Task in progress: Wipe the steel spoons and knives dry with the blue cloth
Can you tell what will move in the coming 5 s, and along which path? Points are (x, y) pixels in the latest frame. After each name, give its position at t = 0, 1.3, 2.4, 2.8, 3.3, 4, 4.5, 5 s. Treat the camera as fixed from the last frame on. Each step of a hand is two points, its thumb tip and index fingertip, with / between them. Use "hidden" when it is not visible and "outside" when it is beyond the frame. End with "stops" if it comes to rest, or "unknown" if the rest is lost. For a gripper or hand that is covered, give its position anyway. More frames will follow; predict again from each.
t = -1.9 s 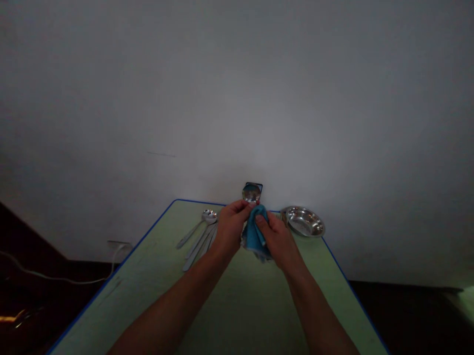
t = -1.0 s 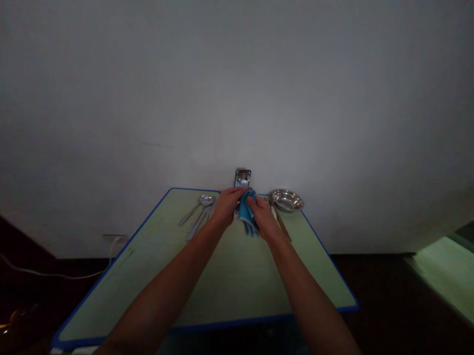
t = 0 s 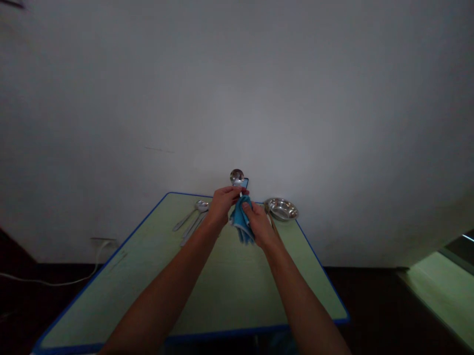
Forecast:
right hand: (243, 202)/(239, 208) (242, 202)/(239, 208) (245, 210)/(242, 217) stops

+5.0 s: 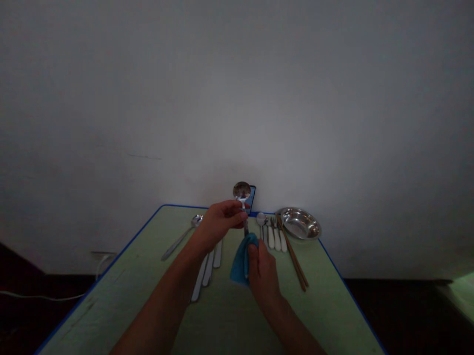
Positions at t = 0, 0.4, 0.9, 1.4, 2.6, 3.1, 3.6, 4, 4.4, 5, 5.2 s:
blue cloth: (243, 258) (252, 254) (264, 252) (284, 247) (294, 244) stops
round steel spoon: (245, 220) (248, 217) (244, 221) (255, 231) (266, 237) stops
left hand: (250, 215)/(248, 210) (250, 208)/(244, 206) (247, 209)/(242, 208) (256, 223)/(253, 223) (268, 227)/(265, 227) stops
right hand: (251, 246)/(248, 256) (263, 244)/(258, 252) (277, 242)/(270, 250) (301, 237)/(289, 239) (311, 234)/(299, 238) (311, 234)/(298, 236) stops

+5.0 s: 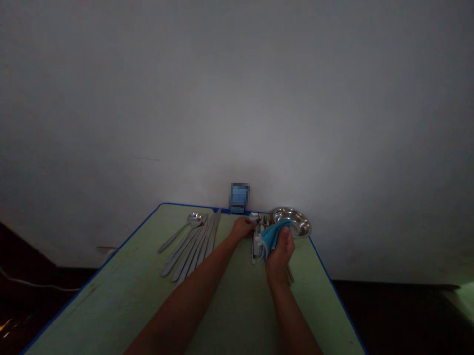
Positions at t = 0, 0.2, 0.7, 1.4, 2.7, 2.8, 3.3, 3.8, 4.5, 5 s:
blue cloth: (272, 237) (272, 237) (272, 237) (271, 237) (264, 240) (263, 240) (260, 240) (258, 240) (256, 240) (254, 240)
right hand: (286, 228)/(276, 228) (286, 228)/(276, 229) (286, 228)/(276, 229) (285, 229)/(274, 230) (277, 231)/(268, 235) (276, 231)/(267, 235) (272, 231)/(265, 234) (268, 231)/(261, 232) (267, 231)/(261, 231) (264, 231)/(258, 237)

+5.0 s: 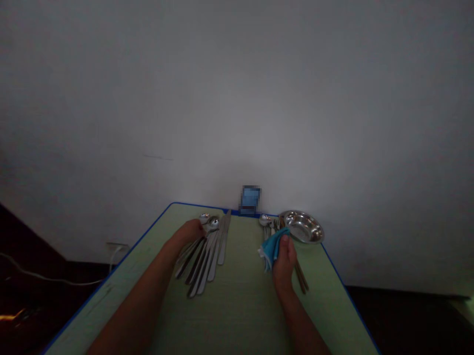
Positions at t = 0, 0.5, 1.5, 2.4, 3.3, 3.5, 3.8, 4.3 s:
blue cloth: (273, 247) (271, 247) (261, 248) (251, 230) (252, 238) stops
round steel spoon: (199, 245) (203, 243) (219, 238) (222, 237) (230, 239) stops
left hand: (207, 234)/(204, 232) (213, 230)/(209, 235) (230, 228)/(228, 235) (234, 223)/(232, 229) (242, 227)/(238, 234) stops
right hand: (285, 238)/(277, 243) (283, 237)/(276, 243) (268, 238)/(264, 242) (252, 219)/(250, 212) (252, 226)/(249, 223) (253, 226)/(249, 223) stops

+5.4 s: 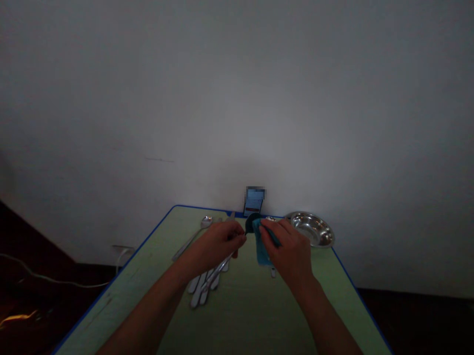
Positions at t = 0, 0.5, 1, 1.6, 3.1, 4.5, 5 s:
blue cloth: (262, 242) (261, 246) (264, 245) (267, 240) (265, 243) (271, 237) (266, 242)
round steel spoon: (232, 252) (235, 254) (235, 255) (233, 255) (238, 259) (239, 248) (242, 246)
left hand: (245, 237)/(241, 245) (249, 239)/(246, 246) (249, 241)/(246, 249) (248, 241)/(244, 248) (253, 246)/(249, 253) (247, 234)/(250, 243) (251, 233)/(253, 243)
right hand: (263, 229)/(261, 223) (259, 233)/(257, 228) (262, 231)/(260, 228) (267, 228)/(266, 223) (264, 230)/(263, 226) (275, 224)/(272, 216) (266, 231)/(261, 223)

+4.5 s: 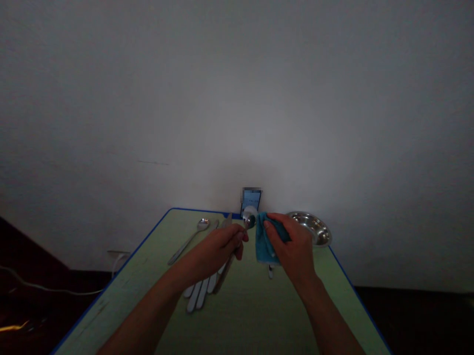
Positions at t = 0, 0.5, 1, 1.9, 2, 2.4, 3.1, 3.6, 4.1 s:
left hand: (242, 236)/(245, 244) (245, 235)/(248, 244) (247, 237)/(248, 248) (245, 237)/(248, 245) (247, 236)/(250, 245) (249, 237)/(248, 250) (248, 239)/(249, 250) (250, 239)/(246, 254) (249, 243)/(250, 252)
right hand: (269, 225)/(267, 217) (260, 232)/(256, 224) (267, 227)/(264, 219) (273, 224)/(270, 217) (269, 228)/(265, 219) (265, 231)/(261, 222) (272, 225)/(268, 218) (263, 234)/(258, 225) (269, 226)/(264, 219)

